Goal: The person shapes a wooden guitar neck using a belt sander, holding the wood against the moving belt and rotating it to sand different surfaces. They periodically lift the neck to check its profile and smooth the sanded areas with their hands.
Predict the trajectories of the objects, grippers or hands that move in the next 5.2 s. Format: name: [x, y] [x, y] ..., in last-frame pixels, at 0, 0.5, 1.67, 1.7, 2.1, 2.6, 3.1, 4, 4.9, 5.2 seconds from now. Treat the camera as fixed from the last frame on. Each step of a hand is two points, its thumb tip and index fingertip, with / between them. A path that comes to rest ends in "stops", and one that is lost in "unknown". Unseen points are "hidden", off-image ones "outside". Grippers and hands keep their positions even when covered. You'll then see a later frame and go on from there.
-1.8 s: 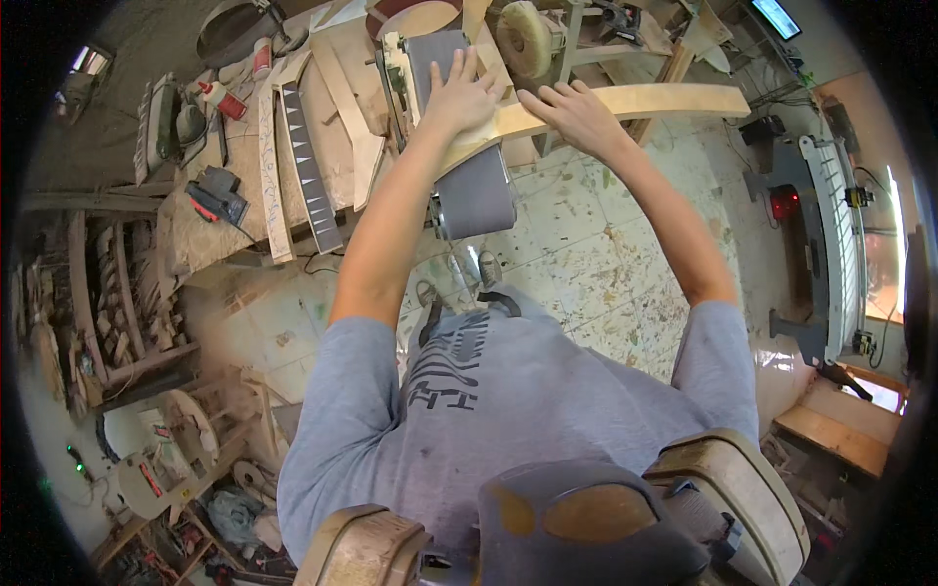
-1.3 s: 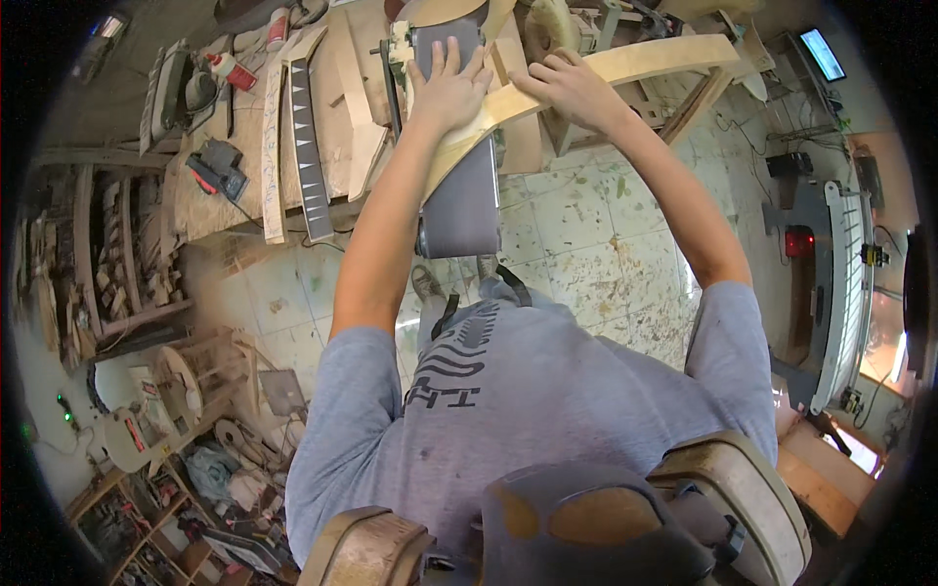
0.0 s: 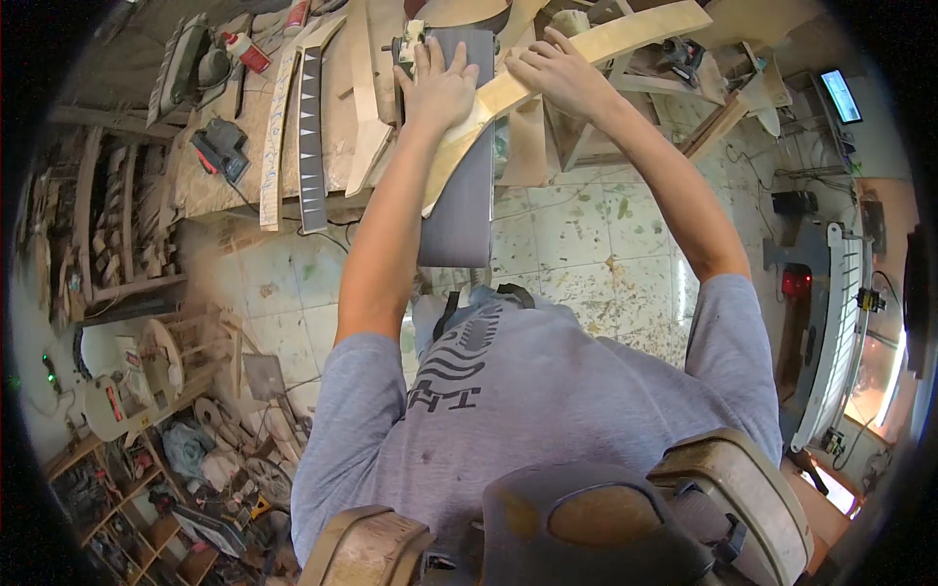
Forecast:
pale wooden guitar neck blank: [550, 64] [534, 66] [551, 67] [551, 67] [529, 66] [551, 67] [550, 66] [571, 71] [556, 296] [544, 311]
right hand: [536, 78]/[510, 57] [526, 78]/[496, 62] [549, 77]/[519, 60] [551, 77]/[521, 60] [523, 77]/[500, 65] [549, 75]/[520, 59] [541, 75]/[516, 60] [571, 84]/[542, 45] [543, 330]/[531, 245] [535, 343]/[513, 266]

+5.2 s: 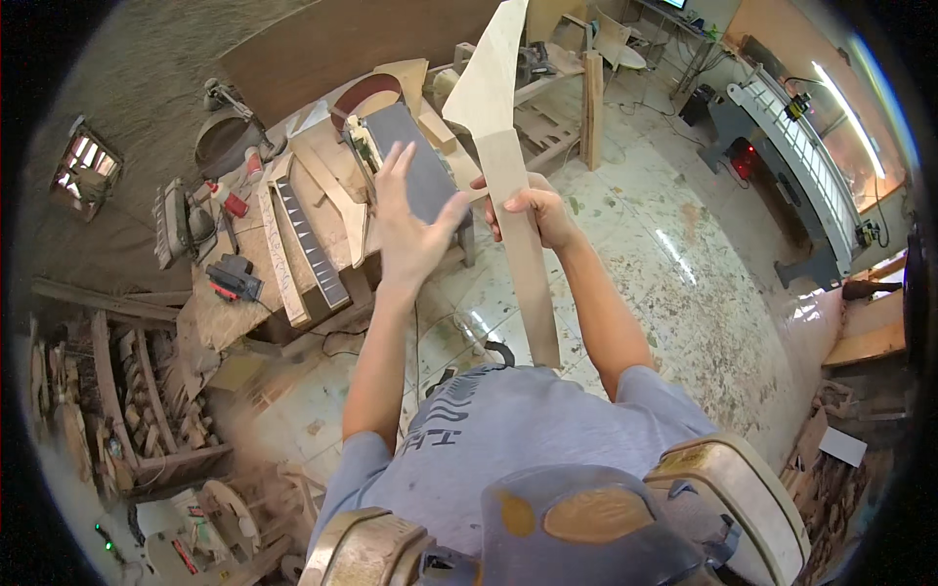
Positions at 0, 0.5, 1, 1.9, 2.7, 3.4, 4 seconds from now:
pale wooden guitar neck blank: [509, 190] [529, 220] [505, 205] [432, 203] [330, 249] [329, 251] [337, 254]
left hand: [464, 194]/[416, 147] [451, 112]/[422, 77] [522, 287]/[521, 274] [440, 288]/[457, 272] [266, 288]/[263, 281] [261, 286]/[248, 284] [267, 286]/[255, 284]
right hand: [514, 205]/[477, 186] [536, 231]/[497, 217] [508, 167]/[477, 185] [429, 148]/[405, 163] [375, 239]/[359, 253] [381, 246]/[361, 262] [393, 255]/[373, 269]

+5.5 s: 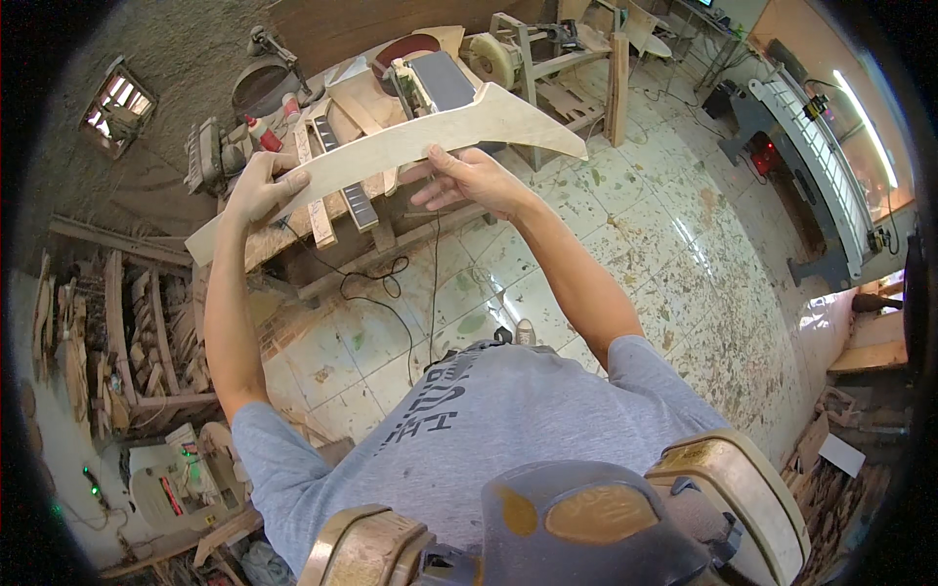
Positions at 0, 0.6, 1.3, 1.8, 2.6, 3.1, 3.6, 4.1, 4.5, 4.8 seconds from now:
pale wooden guitar neck blank: [381, 149] [381, 152] [395, 162] [425, 148] [370, 164] [335, 185] [320, 147] [315, 64] [301, 48] [296, 41]
left hand: [311, 178]/[294, 187] [310, 181]/[296, 185] [333, 205]/[336, 211] [417, 227]/[418, 231] [385, 218]/[395, 223] [359, 209]/[362, 213] [306, 146]/[328, 144] [286, 60]/[315, 59] [272, 42]/[306, 35] [284, 32]/[301, 35]
right hand: [431, 146]/[412, 171] [431, 150]/[412, 173] [435, 148]/[419, 163] [439, 110]/[435, 137] [414, 215]/[411, 205] [404, 279]/[408, 265] [353, 170]/[338, 191] [337, 33]/[316, 73] [312, 15]/[294, 50] [300, 11]/[281, 55]

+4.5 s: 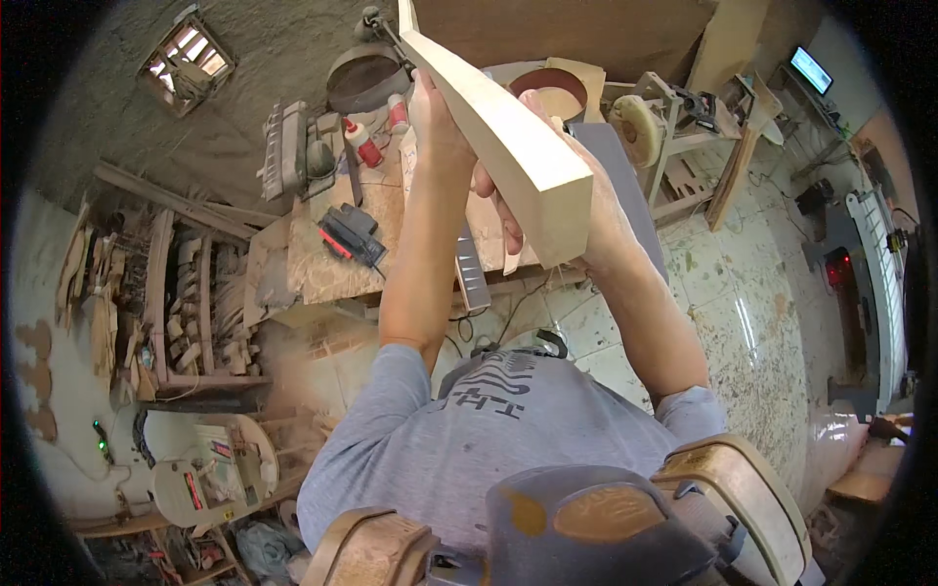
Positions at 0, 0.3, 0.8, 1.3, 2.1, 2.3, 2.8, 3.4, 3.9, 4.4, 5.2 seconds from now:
pale wooden guitar neck blank: [472, 103] [466, 90] [492, 86] [575, 19] [548, 44] [560, 70] [643, 164] [632, 195] [599, 187] [604, 187] [631, 159]
left hand: [413, 61]/[465, 65] [435, 53]/[457, 63] [440, 43]/[480, 48] outside [559, 79]/[538, 49] [556, 118]/[542, 82] [558, 232]/[572, 179] [548, 250]/[521, 219] [495, 233]/[485, 244] [528, 258]/[499, 223] [585, 208]/[554, 184]
right hand: [539, 93]/[476, 123] [525, 78]/[453, 126] [555, 86]/[486, 136] [702, 60]/[603, 94] [745, 106]/[746, 73] [765, 124]/[771, 67] [760, 146]/[749, 81] [704, 167]/[692, 153] [664, 152]/[649, 126] [667, 145]/[651, 127] [684, 118]/[667, 96]

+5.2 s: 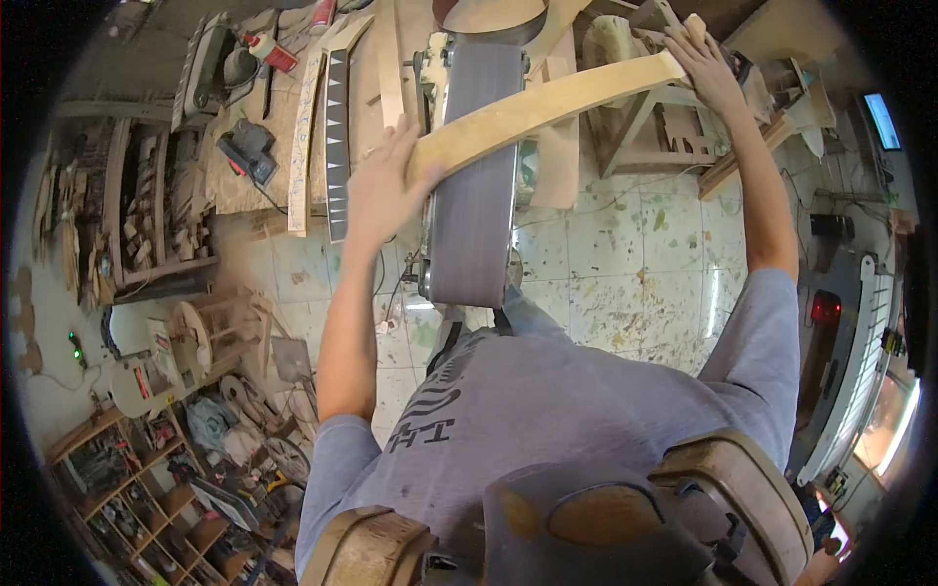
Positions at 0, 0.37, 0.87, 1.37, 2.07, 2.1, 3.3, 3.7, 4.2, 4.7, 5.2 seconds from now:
pale wooden guitar neck blank: [557, 100] [495, 111] [459, 136] [545, 125] [564, 99] [557, 100] [482, 137] [449, 147] [559, 110] [577, 101] [500, 111]
left hand: [438, 165]/[412, 125] [335, 153]/[340, 142] [286, 158]/[295, 147] [374, 124]/[377, 104] [460, 171]/[407, 130] [449, 171]/[399, 131] [331, 184]/[317, 151] [294, 202]/[284, 172] [413, 161]/[386, 128] [453, 162]/[417, 131] [359, 179]/[335, 149]
right hand: [683, 68]/[664, 32] [648, 84]/[631, 51] [611, 129]/[595, 92] [695, 144]/[684, 110] [692, 72]/[669, 40] [686, 70]/[663, 38] [636, 118]/[623, 83] [591, 122]/[580, 88] [686, 94]/[672, 62] [691, 71]/[673, 36] [638, 74]/[620, 42]

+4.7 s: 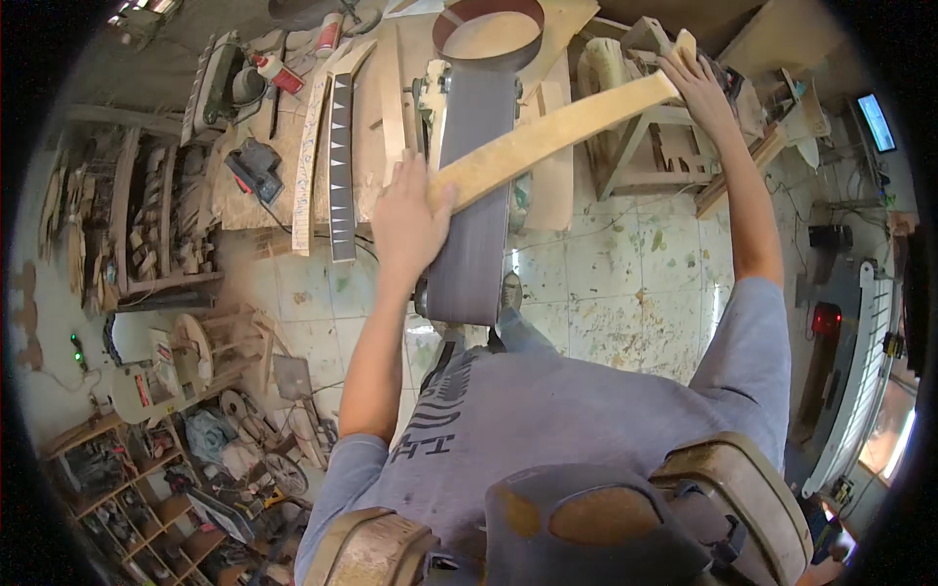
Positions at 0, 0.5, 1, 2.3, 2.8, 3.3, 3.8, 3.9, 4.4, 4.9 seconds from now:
pale wooden guitar neck blank: [569, 125] [495, 136] [440, 169] [564, 116] [489, 138] [437, 167] [415, 196] [407, 205] [452, 153] [452, 291]
left hand: [450, 185]/[416, 155] [360, 200]/[338, 171] [305, 240]/[288, 209] [476, 210]/[424, 170] [365, 228]/[333, 186] [318, 251]/[292, 208] [299, 279]/[277, 232] [287, 288]/[275, 246] [368, 384]/[407, 337] [398, 427]/[448, 382]
right hand: [681, 90]/[663, 55] [629, 96]/[610, 64] [580, 119]/[565, 89] [664, 71]/[638, 39] [620, 96]/[599, 65] [578, 119]/[561, 88] [554, 150]/[537, 116] [541, 162]/[518, 130] [627, 195]/[585, 104] [475, 338]/[469, 248]

